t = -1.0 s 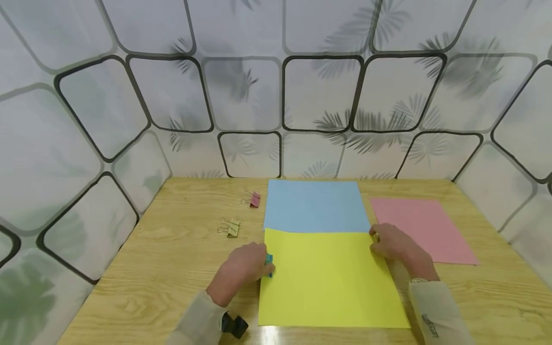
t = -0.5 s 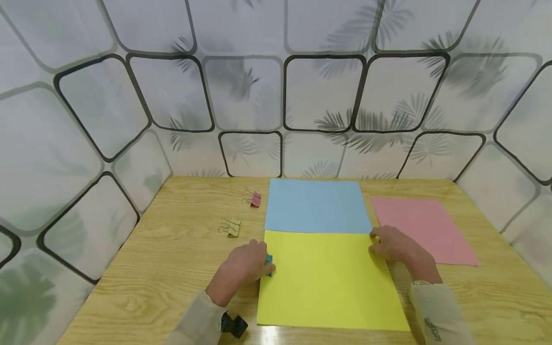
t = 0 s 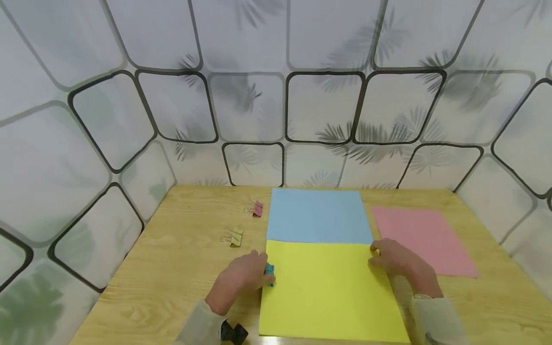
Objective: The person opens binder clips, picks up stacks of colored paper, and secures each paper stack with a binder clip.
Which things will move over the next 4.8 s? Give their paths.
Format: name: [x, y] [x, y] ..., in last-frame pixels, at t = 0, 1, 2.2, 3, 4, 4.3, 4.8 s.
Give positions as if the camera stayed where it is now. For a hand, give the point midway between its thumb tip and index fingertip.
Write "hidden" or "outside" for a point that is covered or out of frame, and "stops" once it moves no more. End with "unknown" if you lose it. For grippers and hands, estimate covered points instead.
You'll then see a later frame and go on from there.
left hand: [270, 272] [255, 258] [252, 262] [249, 262] [237, 235] [235, 232] [230, 231]
right hand: [369, 256] [365, 258] [355, 218] [352, 216] [334, 216] [333, 216] [344, 211]

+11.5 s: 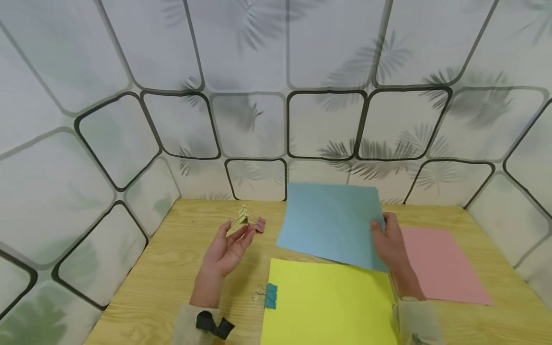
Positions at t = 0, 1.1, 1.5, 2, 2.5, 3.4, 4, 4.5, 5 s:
blue paper stack: [333, 224] [345, 214] [344, 217] [340, 220] [340, 218] [339, 219] [334, 221] [330, 226] [333, 227]
yellow binder clip: [242, 216] [244, 215] [244, 217] [243, 218] [243, 221] [244, 222] [247, 223] [251, 224] [252, 226]
right hand: [376, 216] [394, 211] [394, 211] [392, 210] [393, 207] [396, 207] [390, 208] stops

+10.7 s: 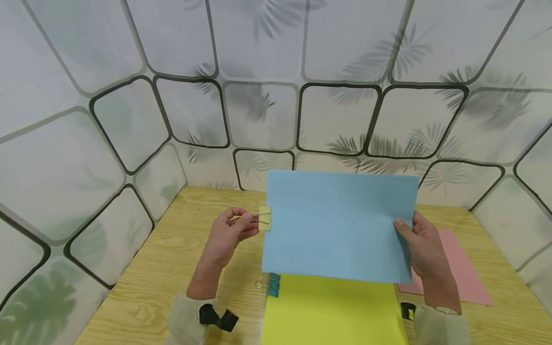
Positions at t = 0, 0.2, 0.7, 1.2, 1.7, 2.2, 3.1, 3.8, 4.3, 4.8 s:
yellow binder clip: [265, 218] [265, 218] [266, 219] [266, 219] [266, 219] [266, 218] [267, 217] [276, 225] [277, 222] [277, 220]
left hand: [250, 216] [250, 217] [251, 217] [251, 217] [252, 217] [252, 217] [257, 215] [271, 226] [272, 221] [274, 219]
right hand: [397, 211] [396, 212] [394, 211] [394, 212] [395, 212] [395, 212] [390, 210] [387, 222] stops

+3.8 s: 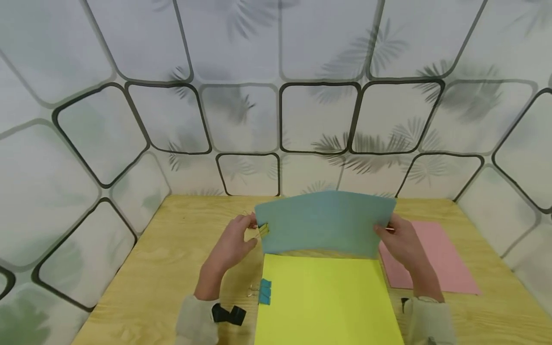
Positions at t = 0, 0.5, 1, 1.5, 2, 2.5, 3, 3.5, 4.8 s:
left hand: [258, 231] [259, 225] [261, 223] [263, 223] [264, 224] [265, 224] [267, 223] [268, 220] [268, 217]
right hand: [374, 219] [376, 219] [376, 219] [377, 222] [371, 231] [364, 223] [360, 221] [359, 222] [365, 219]

